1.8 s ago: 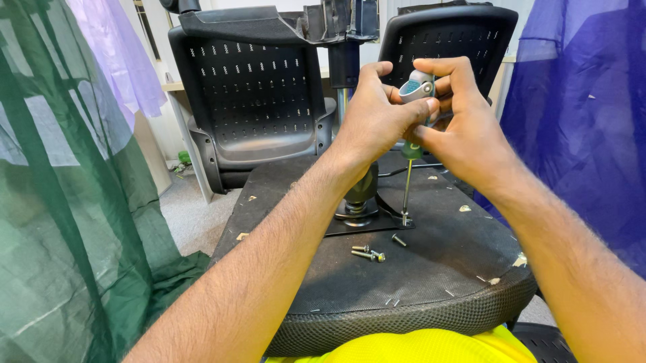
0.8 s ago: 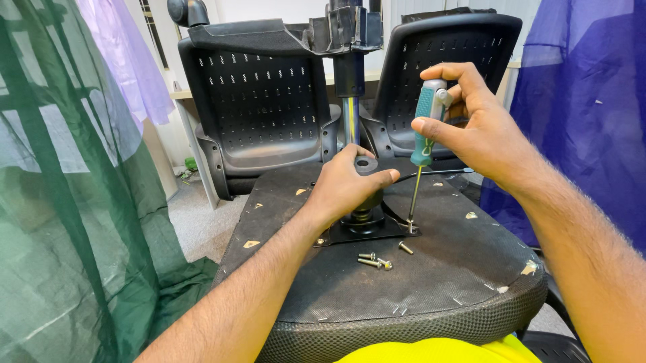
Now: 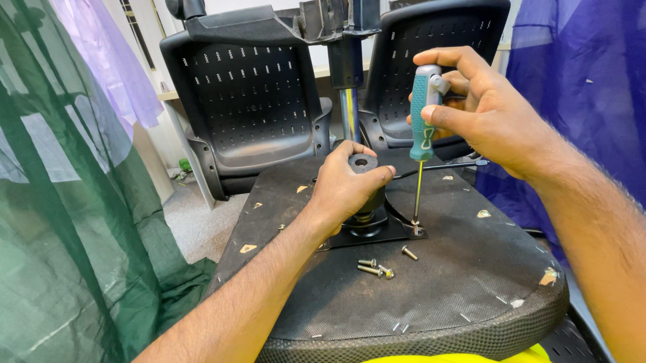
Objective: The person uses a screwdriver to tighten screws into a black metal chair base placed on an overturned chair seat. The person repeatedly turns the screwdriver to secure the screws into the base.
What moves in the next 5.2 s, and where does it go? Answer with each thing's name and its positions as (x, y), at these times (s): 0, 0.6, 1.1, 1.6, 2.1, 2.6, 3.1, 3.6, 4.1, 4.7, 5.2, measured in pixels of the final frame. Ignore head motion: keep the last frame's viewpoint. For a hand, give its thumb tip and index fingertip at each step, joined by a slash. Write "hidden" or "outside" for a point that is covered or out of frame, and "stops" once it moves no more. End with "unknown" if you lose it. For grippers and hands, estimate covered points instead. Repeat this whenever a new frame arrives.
green-handled screwdriver: (422, 144) (412, 144) (411, 151) (412, 148) (414, 149) (414, 149) (415, 153) (411, 151) (404, 154) (406, 153) (409, 153)
left hand: (392, 173)/(372, 160) (396, 175)/(373, 162) (408, 153)/(382, 118) (412, 139)/(393, 109) (423, 147)/(394, 108) (412, 142)/(399, 109) (434, 101)/(387, 63) (398, 102)/(398, 83) (401, 83)/(398, 79) (424, 84)/(400, 76) (404, 78)/(417, 73)
right hand: (422, 114)/(415, 62) (404, 120)/(403, 64) (387, 130)/(397, 72) (405, 116)/(401, 69) (395, 129)/(402, 71) (418, 116)/(400, 70) (401, 130)/(412, 73) (404, 126)/(394, 66) (388, 132)/(383, 80) (390, 131)/(407, 79) (415, 122)/(408, 87)

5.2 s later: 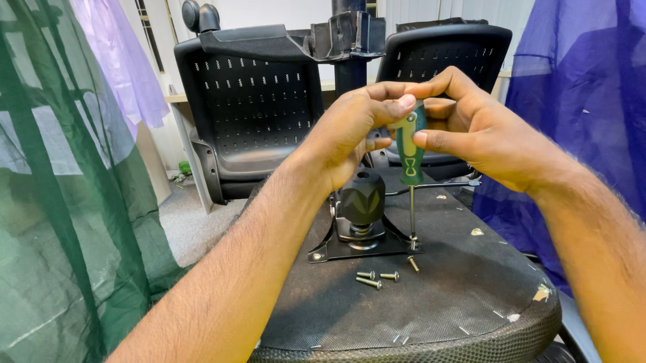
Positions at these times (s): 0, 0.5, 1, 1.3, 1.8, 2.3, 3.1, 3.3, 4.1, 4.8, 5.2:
green-handled screwdriver: (411, 166) (414, 166) (419, 164) (423, 167) (417, 169) (417, 168) (421, 168) stops
left hand: (410, 96)/(421, 93) (438, 99)/(423, 96) (429, 102)/(429, 94) (455, 112)/(424, 95) (422, 101)/(436, 97) (438, 106)/(421, 102) (449, 104)/(421, 99) (443, 102)/(434, 100) (446, 103)/(427, 104) (460, 109)/(429, 99) (436, 104)/(442, 103)
right hand: (417, 138)/(412, 105) (403, 146)/(414, 99) (428, 131)/(423, 95) (417, 141)/(436, 96) (428, 142)/(414, 104) (415, 146)/(413, 97) (415, 146)/(436, 99) (418, 145)/(431, 98) (419, 147)/(433, 103) (421, 147)/(439, 99) (434, 141)/(427, 103)

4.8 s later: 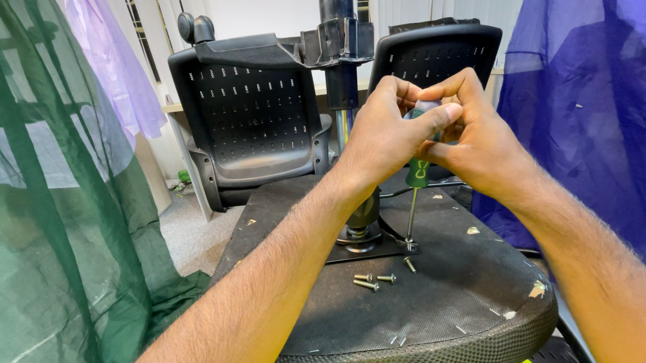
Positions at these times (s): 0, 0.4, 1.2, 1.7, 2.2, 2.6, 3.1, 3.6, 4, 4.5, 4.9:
left hand: (451, 109)/(421, 100) (427, 105)/(434, 103) (428, 104)/(432, 106) (451, 109)/(416, 99) (432, 115)/(440, 100) (444, 98)/(417, 94) (418, 103)/(427, 104) (449, 108)/(409, 102) (423, 108)/(434, 104) (449, 113)/(409, 106) (419, 106)/(427, 105)
right hand: (414, 147)/(430, 100) (427, 141)/(418, 103) (423, 144)/(416, 97) (420, 142)/(435, 97) (432, 140)/(417, 99) (411, 144)/(414, 93) (429, 138)/(417, 97) (415, 143)/(427, 97) (430, 136)/(417, 96) (410, 147)/(425, 99) (429, 138)/(414, 97)

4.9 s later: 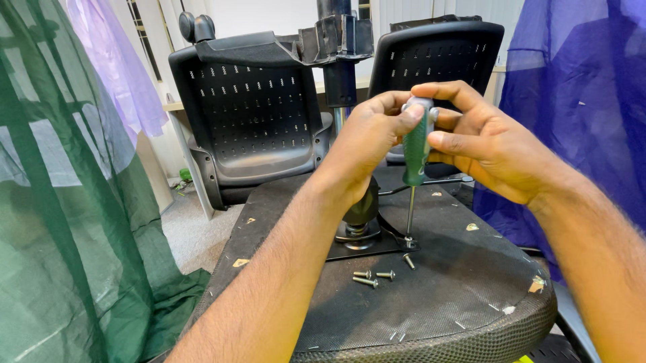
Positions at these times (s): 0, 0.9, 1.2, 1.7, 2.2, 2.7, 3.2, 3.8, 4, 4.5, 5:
left hand: (420, 104)/(428, 102) (418, 103)/(424, 103) (427, 101)/(424, 99) (435, 110)/(426, 108) (417, 105)/(423, 93) (426, 106)/(409, 104) (418, 95)/(412, 93) (411, 107)/(418, 107) (413, 106)/(422, 97) (433, 113)/(404, 107) (424, 108)/(423, 100)
right hand: (430, 136)/(415, 95) (425, 142)/(408, 100) (416, 140)/(406, 95) (411, 145)/(409, 99) (417, 148)/(408, 98) (406, 152)/(407, 97) (411, 147)/(417, 98) (417, 150)/(407, 99) (422, 143)/(411, 97) (411, 149)/(415, 99) (422, 143)/(412, 98)

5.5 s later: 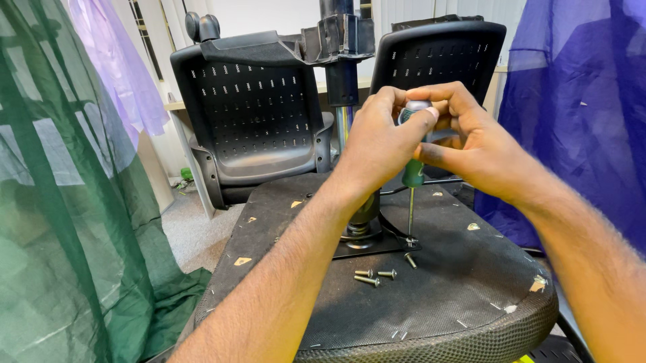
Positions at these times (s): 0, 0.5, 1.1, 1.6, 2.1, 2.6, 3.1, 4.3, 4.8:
left hand: (434, 109)/(413, 104) (431, 109)/(416, 100) (426, 111)/(432, 101) (442, 113)/(401, 113) (405, 100)/(414, 100) (441, 118)/(403, 108) (398, 108)/(420, 103) (440, 116)/(406, 106) (411, 111)/(419, 106)
right hand: (411, 152)/(408, 98) (415, 145)/(416, 98) (424, 148)/(412, 103) (408, 150)/(424, 102) (420, 149)/(414, 106) (412, 145)/(424, 97) (425, 151)/(412, 105) (408, 148)/(421, 102) (421, 147)/(404, 101)

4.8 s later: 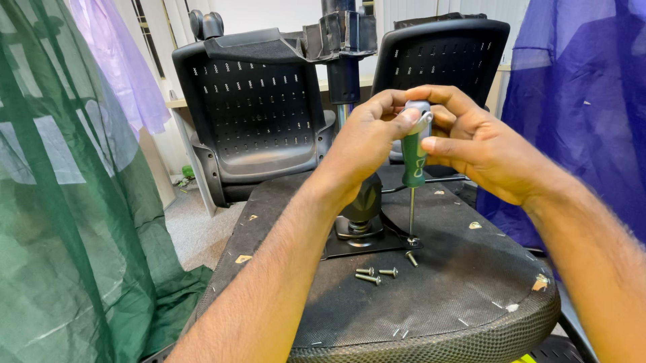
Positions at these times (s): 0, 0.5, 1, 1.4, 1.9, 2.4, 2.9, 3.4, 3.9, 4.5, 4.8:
left hand: (414, 109)/(422, 105) (432, 106)/(406, 107) (416, 111)/(422, 113) (414, 103)/(402, 106) (425, 115)/(417, 107) (440, 114)/(407, 101) (427, 123)/(410, 109) (448, 127)/(410, 109) (430, 119)/(424, 111) (448, 119)/(410, 112) (420, 111)/(431, 120)
right hand: (424, 145)/(407, 100) (410, 149)/(421, 100) (423, 146)/(412, 101) (410, 152)/(419, 103) (416, 155)/(412, 105) (414, 150)/(423, 98) (424, 147)/(418, 101) (415, 146)/(429, 99) (423, 150)/(410, 99) (404, 153)/(409, 103) (426, 143)/(409, 96)

